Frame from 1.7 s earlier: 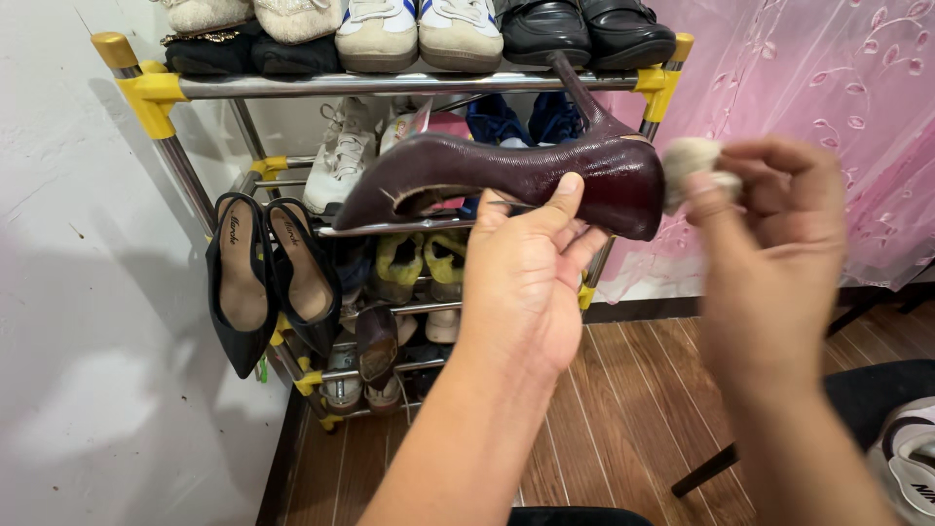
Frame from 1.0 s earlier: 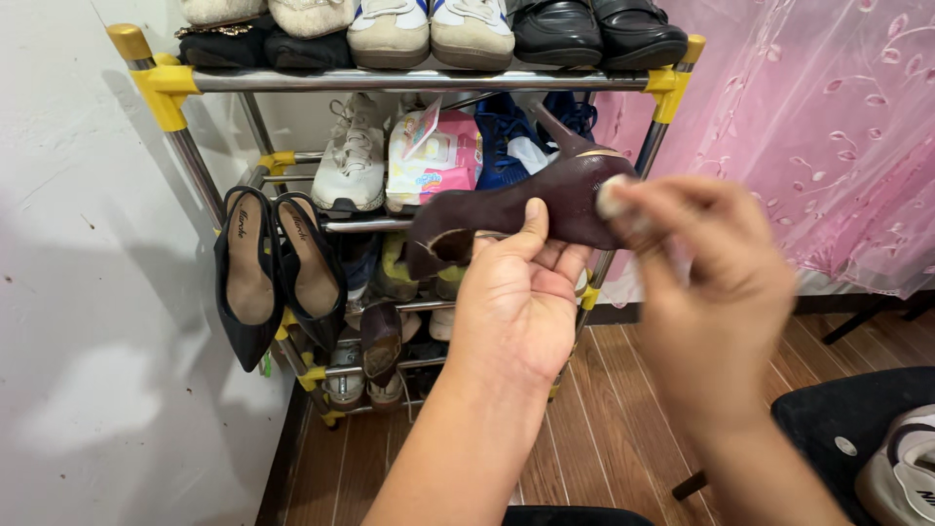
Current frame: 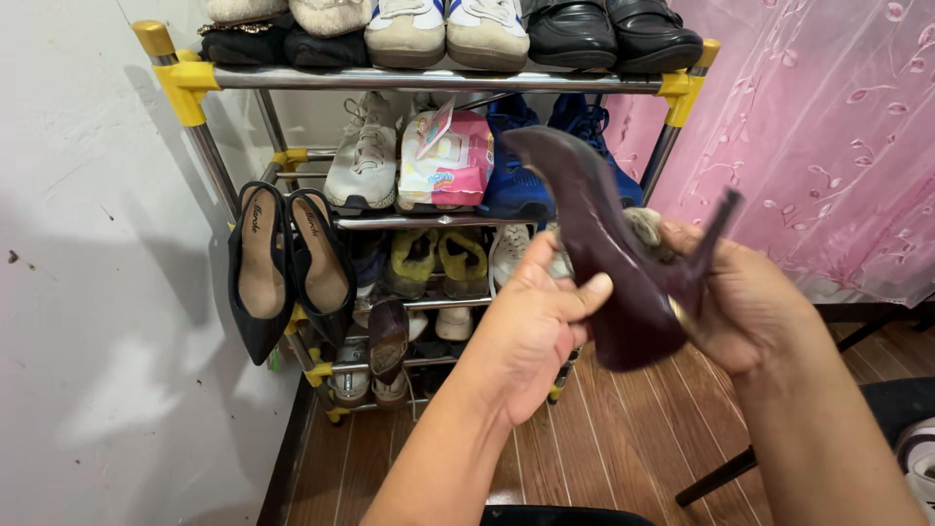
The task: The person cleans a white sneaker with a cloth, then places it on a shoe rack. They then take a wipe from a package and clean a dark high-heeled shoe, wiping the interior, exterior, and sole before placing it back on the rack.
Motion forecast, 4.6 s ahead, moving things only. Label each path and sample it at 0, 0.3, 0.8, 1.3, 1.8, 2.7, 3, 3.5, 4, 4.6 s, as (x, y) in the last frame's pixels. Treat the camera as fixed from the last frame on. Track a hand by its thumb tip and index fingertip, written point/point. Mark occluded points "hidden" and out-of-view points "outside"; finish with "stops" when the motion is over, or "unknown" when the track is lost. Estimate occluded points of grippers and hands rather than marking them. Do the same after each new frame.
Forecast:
dark burgundy high-heeled shoe: (611, 256) (637, 253) (615, 207) (568, 224) (587, 247) (569, 267) (554, 270) (559, 280) (571, 277) (580, 294)
crumpled white wipe: (643, 226) (691, 240) (687, 245) (720, 208) (719, 118) (705, 152) (638, 209) (657, 223) (689, 210) (621, 216)
left hand: (608, 280)/(599, 237) (608, 302)/(612, 240) (679, 221)/(539, 199) (598, 199)/(517, 192) (644, 255)/(530, 222) (589, 304)/(512, 220) (573, 304)/(506, 225) (580, 313)/(510, 237) (586, 312)/(513, 219) (613, 307)/(547, 267)
right hand: (670, 224)/(636, 223) (676, 226)/(642, 231) (635, 247)/(637, 203) (717, 203)/(730, 170) (701, 122)/(716, 88) (698, 145)/(694, 127) (644, 224)/(630, 202) (668, 236)/(650, 213) (699, 219)/(680, 195) (643, 243)/(622, 216)

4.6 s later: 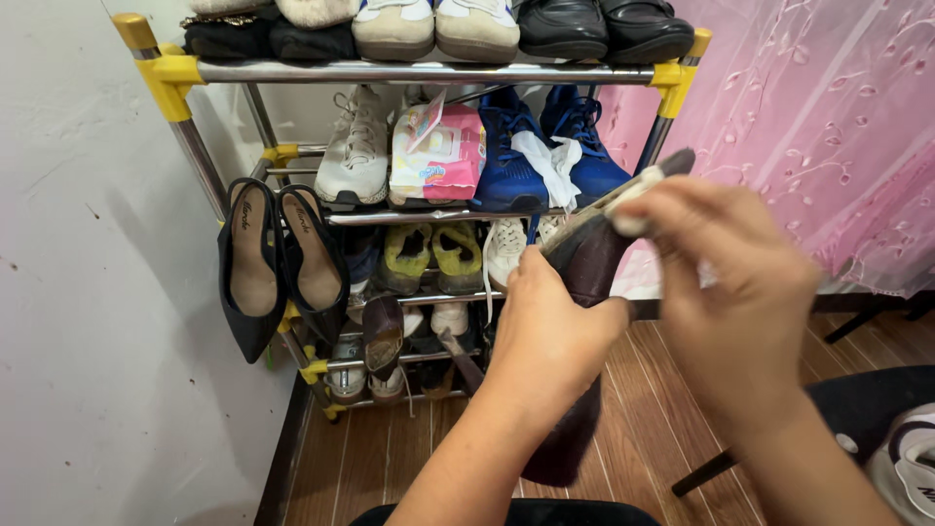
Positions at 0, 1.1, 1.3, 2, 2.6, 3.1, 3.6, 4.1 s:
dark burgundy high-heeled shoe: (587, 285) (588, 359) (600, 301) (588, 344) (605, 301) (632, 289) (678, 285) (666, 290)
crumpled white wipe: (636, 205) (584, 256) (609, 218) (574, 244) (728, 200) (721, 206) (734, 166) (671, 157)
left hand: (622, 299)/(554, 257) (638, 326)/(628, 301) (644, 330)/(623, 308) (617, 324)/(617, 307) (593, 286)/(588, 287) (603, 277)/(600, 276) (649, 211)/(643, 137) (630, 211)/(623, 164)
right hand: (658, 233)/(637, 204) (630, 298)/(590, 272) (645, 232)/(614, 216) (620, 271)/(584, 251) (739, 193)/(739, 173) (688, 199)/(709, 175) (700, 177)/(716, 138) (659, 170)/(672, 144)

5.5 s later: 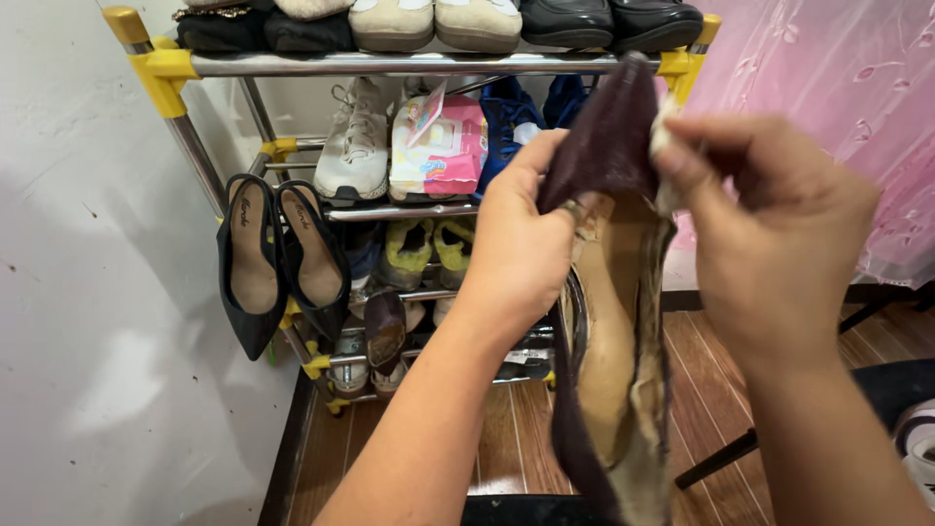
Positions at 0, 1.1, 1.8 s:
dark burgundy high-heeled shoe: (614, 285) (583, 270) (618, 284)
crumpled white wipe: (666, 150) (657, 206) (613, 110)
left hand: (597, 198)/(601, 142) (565, 185)/(566, 141) (623, 237)/(632, 115)
right hand: (657, 148)/(667, 126) (668, 194)/(659, 170) (686, 148)/(670, 127)

